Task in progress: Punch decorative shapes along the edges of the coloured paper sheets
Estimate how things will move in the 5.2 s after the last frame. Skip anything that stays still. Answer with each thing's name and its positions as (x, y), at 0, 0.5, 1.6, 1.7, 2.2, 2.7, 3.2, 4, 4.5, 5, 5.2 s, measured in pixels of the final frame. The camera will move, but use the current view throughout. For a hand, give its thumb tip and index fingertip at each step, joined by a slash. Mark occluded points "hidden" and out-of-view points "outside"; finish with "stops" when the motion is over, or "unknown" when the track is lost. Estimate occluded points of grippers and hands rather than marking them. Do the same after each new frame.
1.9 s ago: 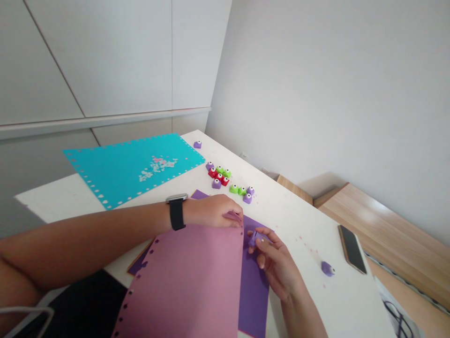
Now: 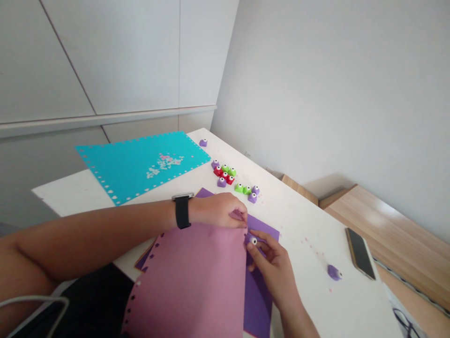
pink paper sheet with punched edges: (194, 280) (195, 281) (197, 282) (197, 282) (197, 284) (194, 285) (191, 286) (186, 292) (185, 287) (186, 293) (190, 292)
small purple craft punch: (253, 241) (246, 245) (248, 248) (249, 247) (248, 245) (248, 246) (259, 240) (263, 196) stops
small purple craft punch: (334, 272) (334, 272) (334, 272) (334, 272) (334, 272) (334, 272) (334, 272) (334, 272) (334, 272) (327, 256) (300, 236)
left hand: (245, 226)/(247, 228) (245, 225)/(247, 226) (248, 228)/(248, 230) (248, 228)/(249, 230) (247, 229)/(249, 231) (248, 228)/(250, 231) (246, 225)/(247, 226) (244, 231)/(245, 233) (242, 236)/(245, 234) (242, 235)/(243, 235) (245, 232)/(247, 231)
right hand: (249, 245)/(250, 234) (243, 253)/(245, 239) (244, 253)/(242, 249) (244, 253)/(242, 248) (244, 251)/(243, 243) (243, 249)/(243, 245) (258, 242)/(257, 231) (262, 200)/(265, 196) (332, 243)/(332, 238) (322, 257)/(324, 255) (297, 241)/(296, 232)

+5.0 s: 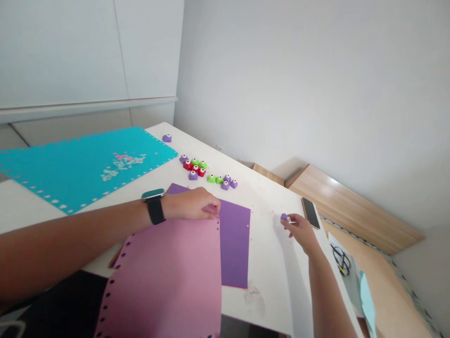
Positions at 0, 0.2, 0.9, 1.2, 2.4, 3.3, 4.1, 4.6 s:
pink paper sheet with punched edges: (169, 274) (173, 272) (175, 265) (176, 261) (178, 262) (184, 258) stops
small purple craft punch: (285, 219) (262, 207) (234, 215) (229, 221) (221, 225) (222, 221) stops
left hand: (216, 217)/(218, 217) (218, 213)/(221, 213) (215, 211)/(219, 211) (216, 208)/(218, 208) (216, 206)/(218, 205) stops
right hand: (282, 220)/(284, 219) (260, 211)/(260, 206) (233, 221)/(229, 212) (227, 226)/(228, 217) (219, 230)/(221, 223) (220, 224)/(220, 221) (219, 221)/(219, 221) (221, 221)/(220, 215)

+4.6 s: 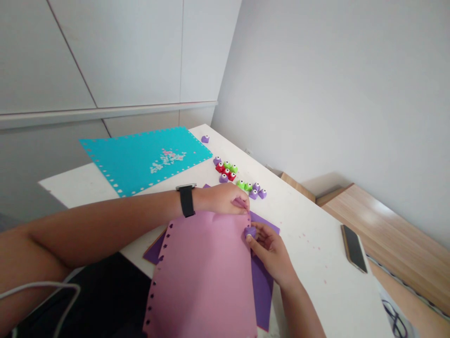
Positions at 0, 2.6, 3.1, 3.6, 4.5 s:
pink paper sheet with punched edges: (205, 269) hidden hidden (225, 188) (227, 199)
small purple craft punch: (250, 233) hidden hidden (265, 196) (275, 200)

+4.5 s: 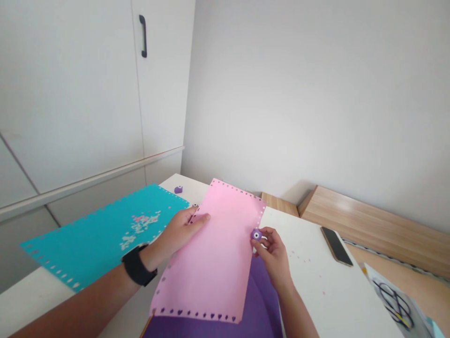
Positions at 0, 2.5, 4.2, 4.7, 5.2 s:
pink paper sheet with punched edges: (214, 252) (217, 247) (219, 243) (219, 242) (222, 240)
small purple craft punch: (257, 235) (266, 238) (262, 236) stops
right hand: (255, 240)/(260, 233) (265, 237)/(263, 233) (264, 236)/(261, 232) (262, 238)/(260, 232) (267, 232)/(261, 232)

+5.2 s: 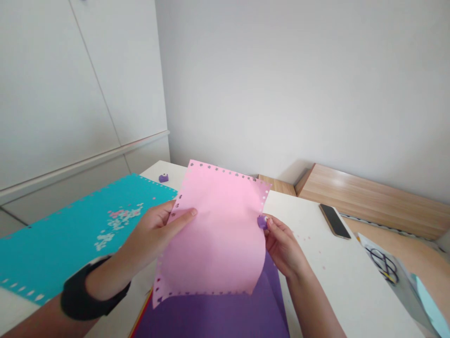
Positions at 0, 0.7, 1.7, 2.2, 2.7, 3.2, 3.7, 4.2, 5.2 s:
pink paper sheet with punched edges: (214, 233) (217, 268) (214, 274) (211, 255) (200, 267) (190, 280) (187, 285) (178, 298) (203, 332)
small purple craft punch: (262, 222) (260, 237) (258, 244) (268, 233) (282, 227) (294, 227) (294, 228) (293, 225) (253, 219)
left hand: (196, 213)/(196, 215) (200, 238)/(202, 201) (202, 235)/(201, 201) (200, 218)/(192, 218) unknown
right hand: (267, 220)/(260, 220) (252, 238)/(255, 239) (254, 244)/(252, 242) (268, 230)/(267, 229) (285, 226)/(285, 225) (296, 226)/(295, 224) (289, 230)/(294, 226) (289, 226)/(292, 222) (261, 226)/(264, 219)

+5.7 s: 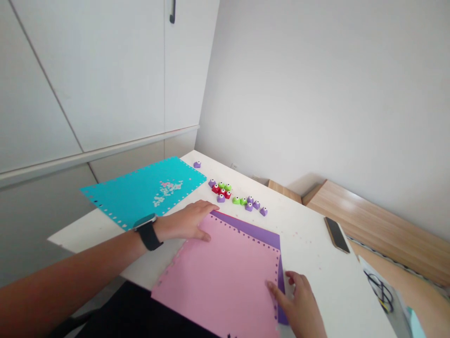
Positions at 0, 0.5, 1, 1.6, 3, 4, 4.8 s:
pink paper sheet with punched edges: (225, 272) (223, 278) (223, 287) (222, 285) (213, 292) (244, 240) (215, 262)
stack of coloured paper sheets: (257, 233) (257, 233) (257, 233) (257, 233) (247, 234) (260, 230) (235, 275)
left hand: (212, 240)/(221, 209) (212, 238)/(220, 211) (207, 243)/(216, 214) (206, 240)/(213, 213) (192, 238)/(197, 209) (213, 216)/(215, 211) (211, 234)/(219, 235)
right hand: (274, 283)/(284, 275) (272, 292)/(279, 284) (287, 271)/(280, 256) (295, 265)/(298, 253) (287, 245)/(284, 238) (313, 259)/(314, 249) (282, 281)/(278, 263)

